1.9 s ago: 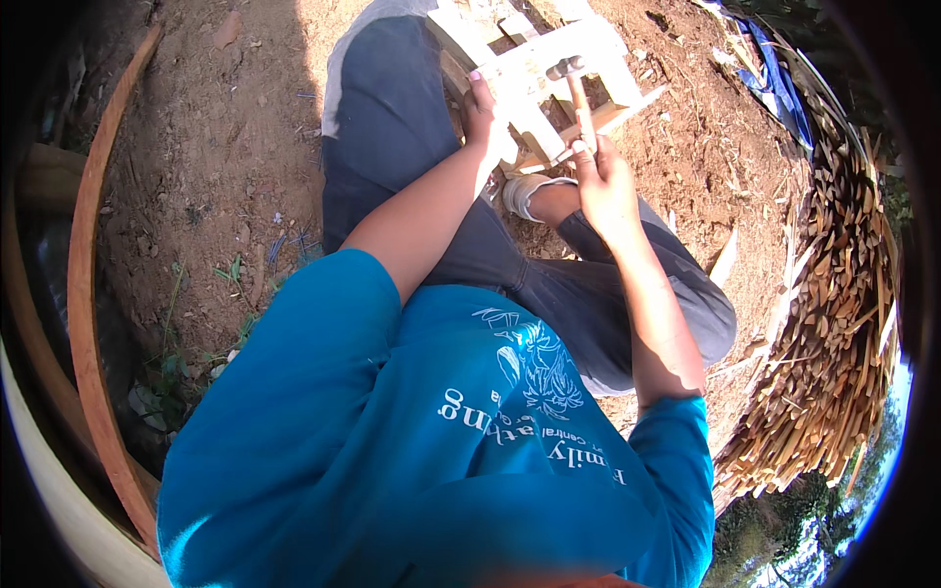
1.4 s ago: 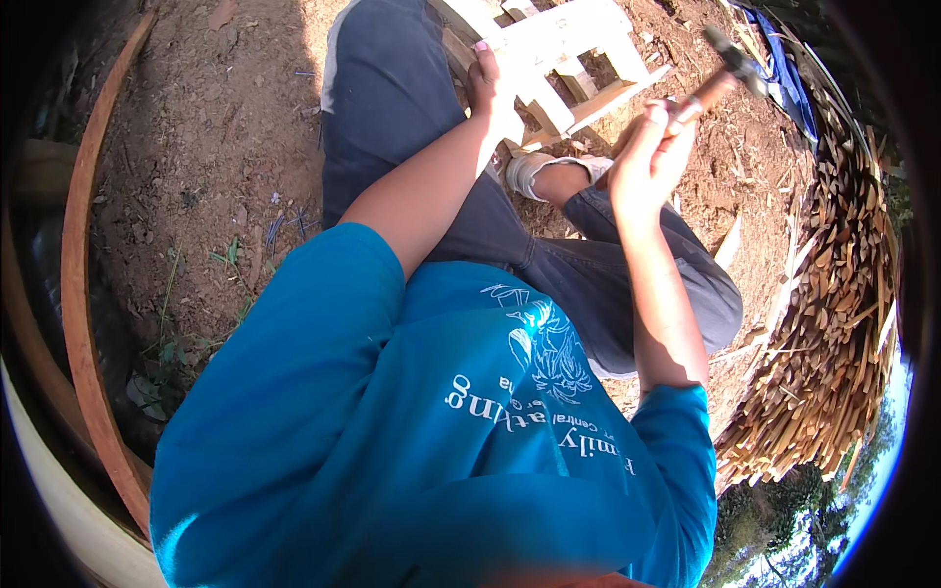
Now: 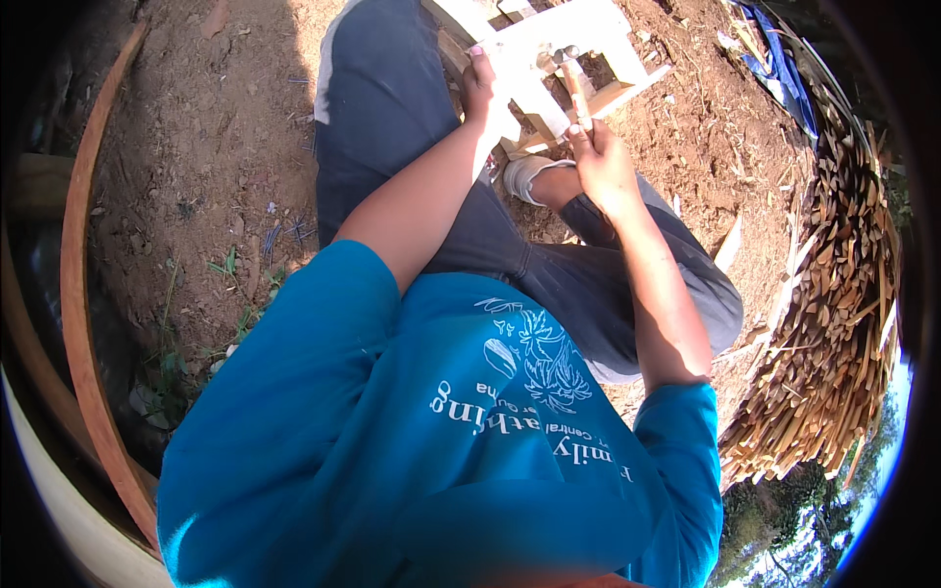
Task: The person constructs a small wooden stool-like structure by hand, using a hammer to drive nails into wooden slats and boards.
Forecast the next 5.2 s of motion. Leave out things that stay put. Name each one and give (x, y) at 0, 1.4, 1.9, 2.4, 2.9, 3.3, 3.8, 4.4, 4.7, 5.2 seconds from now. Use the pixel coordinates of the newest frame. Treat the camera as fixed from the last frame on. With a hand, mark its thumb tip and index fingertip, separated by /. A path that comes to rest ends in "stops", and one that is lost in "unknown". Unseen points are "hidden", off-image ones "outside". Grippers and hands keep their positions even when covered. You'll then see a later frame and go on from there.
hammer with wooden handle: (579, 100) (699, 83) (547, 89) (658, 77) (635, 66) (673, 84) (626, 64) (612, 65) (636, 55) (552, 87)
left hand: (472, 47)/(509, 60) (469, 38)/(510, 50) (479, 39)/(515, 46) (482, 37)/(515, 42) (486, 41)/(518, 45) (488, 42)/(520, 48) (481, 37)/(513, 44) (480, 40)/(510, 48) (479, 34)/(511, 43) (485, 45)/(517, 52)
right hand: (578, 126)/(581, 129) (638, 86)/(632, 85) (560, 113)/(561, 110) (621, 83)/(621, 83) (611, 77)/(606, 82) (608, 85)/(605, 82) (607, 77)/(600, 76) (586, 63)/(585, 58) (594, 55)/(593, 54) (558, 100)/(570, 99)

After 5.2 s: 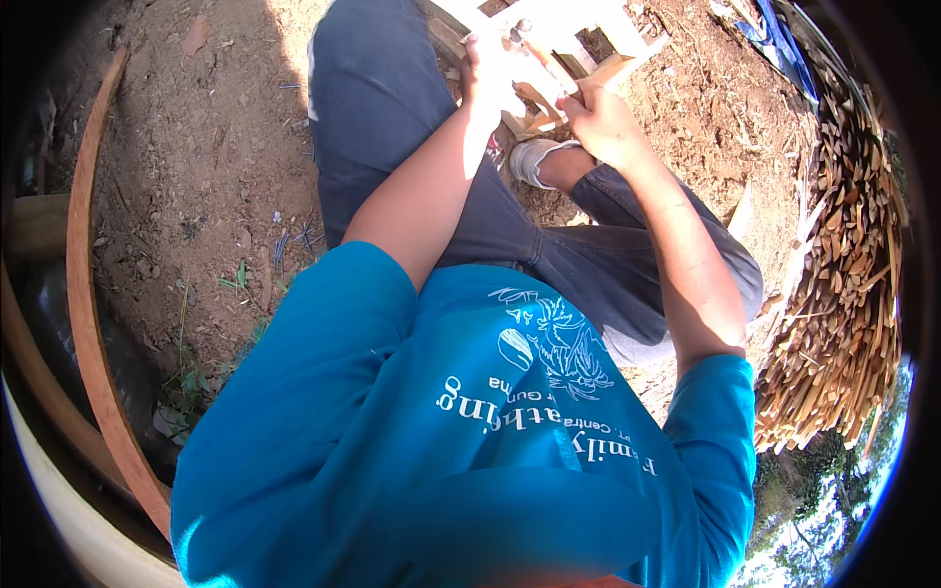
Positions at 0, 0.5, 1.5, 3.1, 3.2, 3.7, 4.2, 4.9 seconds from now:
hammer with wooden handle: (556, 71) (582, 85) (782, 241) (769, 242) (764, 244) (768, 273) hidden hidden
small wooden stool: (541, 44) (547, 51) (568, 37) (581, 31) (582, 31) (586, 26) outside outside
left hand: (483, 31)/(516, 36) (481, 37)/(512, 43) (560, 90)/(549, 70) (539, 11)/(513, 56) (535, 4)/(492, 18) outside outside outside
right hand: (563, 84)/(575, 82) (580, 104)/(586, 102) (808, 192)/(800, 202) (796, 181)/(783, 183) (793, 177)/(780, 183) (797, 197)/(781, 211) (799, 189)/(783, 207) (797, 202)/(784, 225)

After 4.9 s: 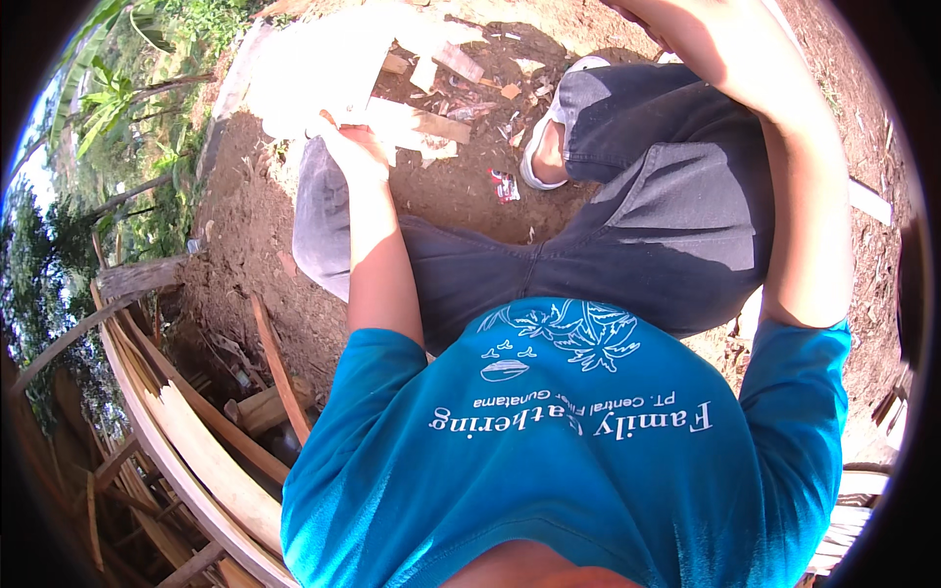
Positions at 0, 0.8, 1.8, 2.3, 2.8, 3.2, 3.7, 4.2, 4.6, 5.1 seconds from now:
small wooden stool: (360, 73) hidden (353, 65) (342, 89) (360, 79) (358, 62) (370, 54) (358, 62) (355, 59) (349, 67)

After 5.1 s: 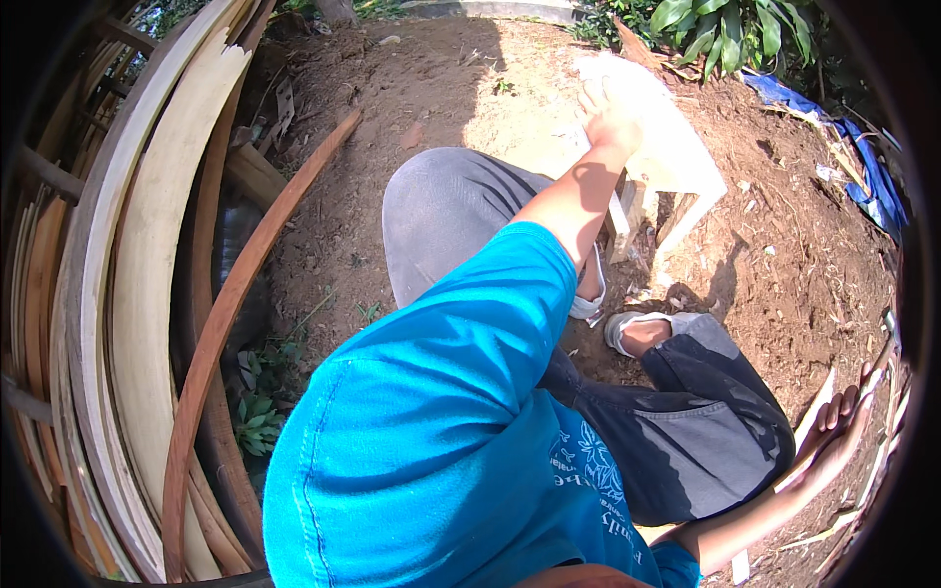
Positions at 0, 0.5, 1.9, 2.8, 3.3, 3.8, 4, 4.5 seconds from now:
hammer with wooden handle: (863, 391) (866, 401) (853, 421) (863, 402) (861, 405) (854, 415) (857, 413) (864, 402)
small wooden stool: (654, 147) (667, 150) (649, 164) (651, 171) (657, 179) (661, 187) (665, 190) (655, 185)
left hand: (647, 115)/(609, 81) (693, 152)/(677, 116) (668, 84)/(649, 69) (657, 126)/(645, 110) (684, 130)/(672, 101) (687, 144)/(678, 113) (687, 147)/(679, 116) (693, 157)/(687, 126)
right hand: (870, 400)/(867, 370) (867, 408)/(865, 377) (861, 421)/(861, 391) (860, 416)/(855, 388) (866, 409)/(866, 375) stops

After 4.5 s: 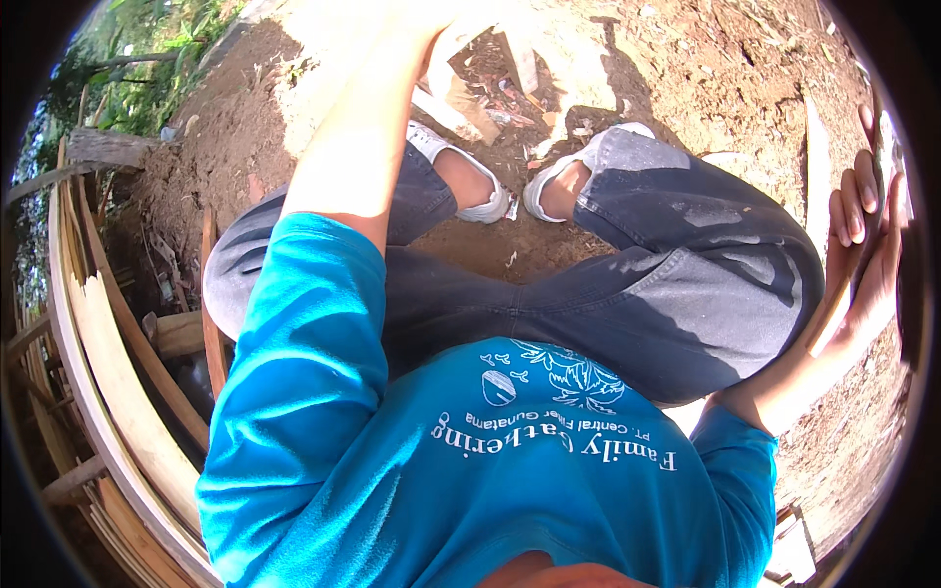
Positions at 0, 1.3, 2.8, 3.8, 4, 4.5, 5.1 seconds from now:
hammer with wooden handle: (882, 169) (883, 169) (861, 188) (852, 176) (852, 180) (852, 224) (666, 81)
small wooden stool: (463, 51) (441, 32) (569, 47) (500, 31) (498, 38) (508, 49) (472, 61)
left hand: outside (477, 10)/(469, 6) outside outside outside outside (435, 100)/(453, 97)

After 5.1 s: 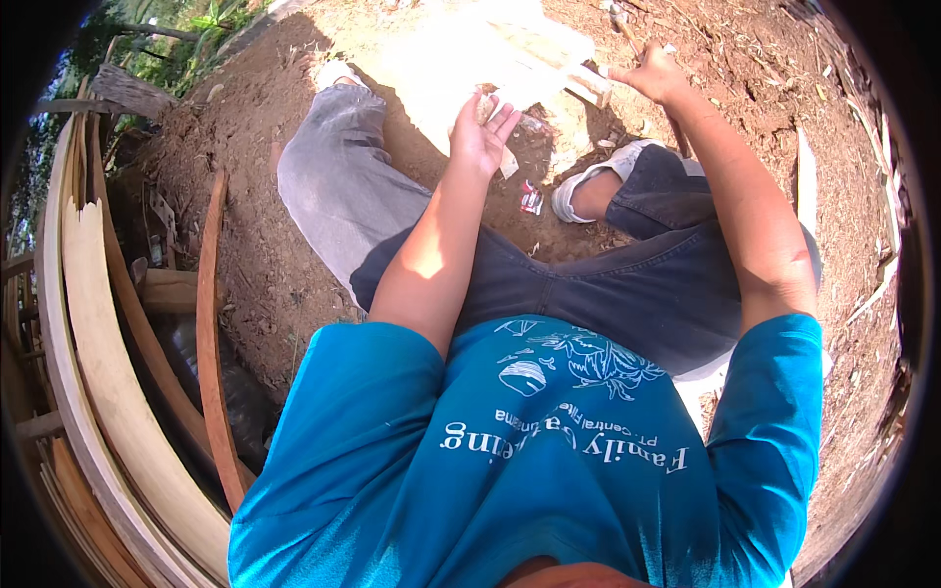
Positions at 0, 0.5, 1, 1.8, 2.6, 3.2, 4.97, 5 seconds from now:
hammer with wooden handle: (665, 91) (604, 57) (626, 75) (612, 73) (686, 35) (752, 385) (563, 78) (572, 76)
small wooden stool: (500, 66) (478, 77) (507, 88) (513, 90) (519, 111) (522, 101) (452, 96) (452, 96)
thick wooden block: hidden hidden hidden (746, 360) (746, 360) (746, 360) (499, 107) (497, 110)
left hand: (463, 97)/(478, 98) (494, 104)/(492, 110) (528, 136)/(521, 142) (525, 139)/(498, 108) (495, 158)/(518, 120) (466, 150)/(485, 120) (493, 145)/(490, 113) (491, 147)/(489, 117)
right hand: (596, 71)/(632, 60) (569, 66)/(598, 58) (590, 82)/(621, 76) (567, 73)/(597, 73) (679, 9)/(695, 34) (760, 366)/(759, 368) (557, 90)/(543, 39) (563, 86)/(552, 32)

